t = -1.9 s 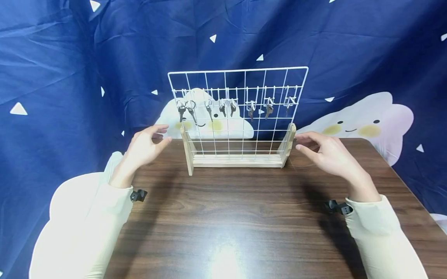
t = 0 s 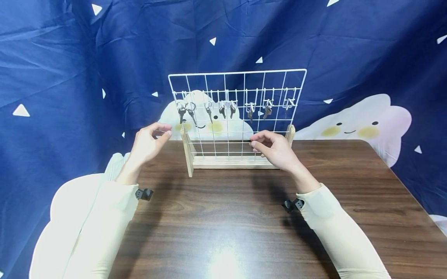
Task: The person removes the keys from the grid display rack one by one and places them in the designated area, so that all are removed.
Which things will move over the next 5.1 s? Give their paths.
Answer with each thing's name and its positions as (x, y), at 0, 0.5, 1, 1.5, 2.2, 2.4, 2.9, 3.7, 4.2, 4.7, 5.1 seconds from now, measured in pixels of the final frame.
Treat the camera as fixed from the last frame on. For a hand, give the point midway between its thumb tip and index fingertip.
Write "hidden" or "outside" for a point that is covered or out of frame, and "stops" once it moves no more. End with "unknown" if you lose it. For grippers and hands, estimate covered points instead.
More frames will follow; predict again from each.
left hand: (176, 129) (177, 126) (181, 127) (183, 127) (186, 127) stops
right hand: (256, 142) (245, 141) (236, 139) (226, 138) (213, 136) (210, 135) (204, 132) (194, 128) (188, 124) stops

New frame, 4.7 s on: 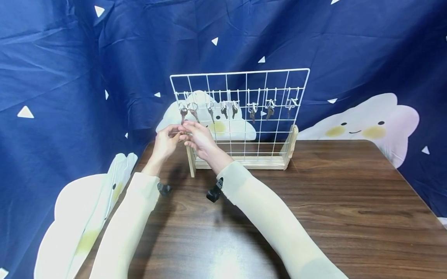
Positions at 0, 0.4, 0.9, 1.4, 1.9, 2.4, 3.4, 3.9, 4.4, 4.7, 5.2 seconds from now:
silver key with ring: (184, 113) (184, 113) (183, 114) (182, 113) (181, 114) (193, 131) (210, 161) (212, 176) (213, 186) (214, 188) (215, 193)
right hand: (188, 123) (189, 123) (188, 124) (186, 124) (186, 126) (197, 140) (214, 170) (218, 184) (218, 193) (218, 197) (219, 200)

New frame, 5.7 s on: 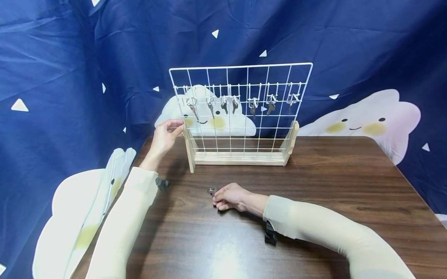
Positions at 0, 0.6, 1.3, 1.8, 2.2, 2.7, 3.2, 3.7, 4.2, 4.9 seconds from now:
right hand: (218, 200) (218, 203) (218, 199) (216, 182) (212, 162) (211, 140) (210, 129) (205, 124) (202, 118) (195, 118)

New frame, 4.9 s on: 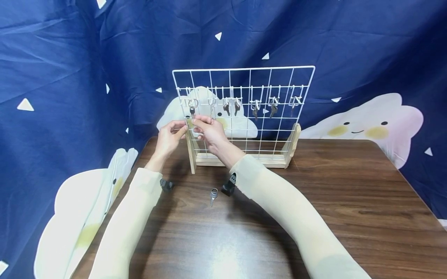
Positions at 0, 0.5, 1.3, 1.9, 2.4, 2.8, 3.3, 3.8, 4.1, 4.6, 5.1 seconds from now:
silver key with ring: (193, 109) (193, 109) (192, 109) (193, 109) (191, 109) (191, 113) (200, 133) (214, 151) (221, 163) (223, 177) (224, 188)
right hand: (198, 119) (195, 119) (197, 119) (195, 118) (197, 119) (197, 123) (204, 141) (218, 158) (224, 168) (227, 183) (228, 193)

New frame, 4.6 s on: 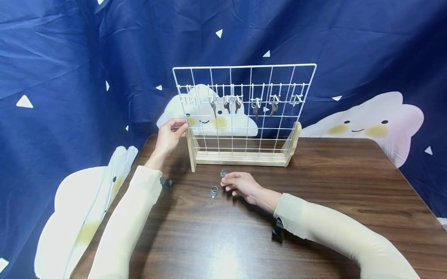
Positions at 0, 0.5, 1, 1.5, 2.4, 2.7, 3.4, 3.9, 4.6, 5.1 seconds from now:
silver key with ring: (223, 175) (224, 186) (222, 194) stops
right hand: (227, 181) (228, 191) (227, 195) (228, 197) (230, 193) (231, 195) (229, 189) (227, 173) (225, 135) (222, 121)

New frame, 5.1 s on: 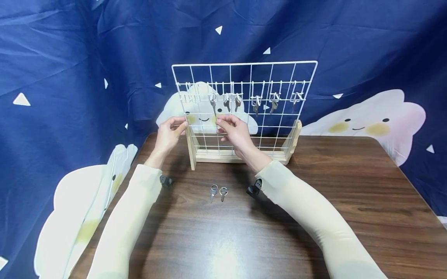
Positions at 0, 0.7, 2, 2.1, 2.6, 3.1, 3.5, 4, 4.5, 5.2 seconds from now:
silver key with ring: (213, 104) (213, 104) (210, 105) (210, 107) (212, 132) (227, 153) (232, 169) (233, 184) (232, 188) (232, 190)
right hand: (222, 119) (218, 112) (215, 115) (214, 116) (217, 140) (231, 158) (237, 174) (237, 189) (237, 194) (237, 195)

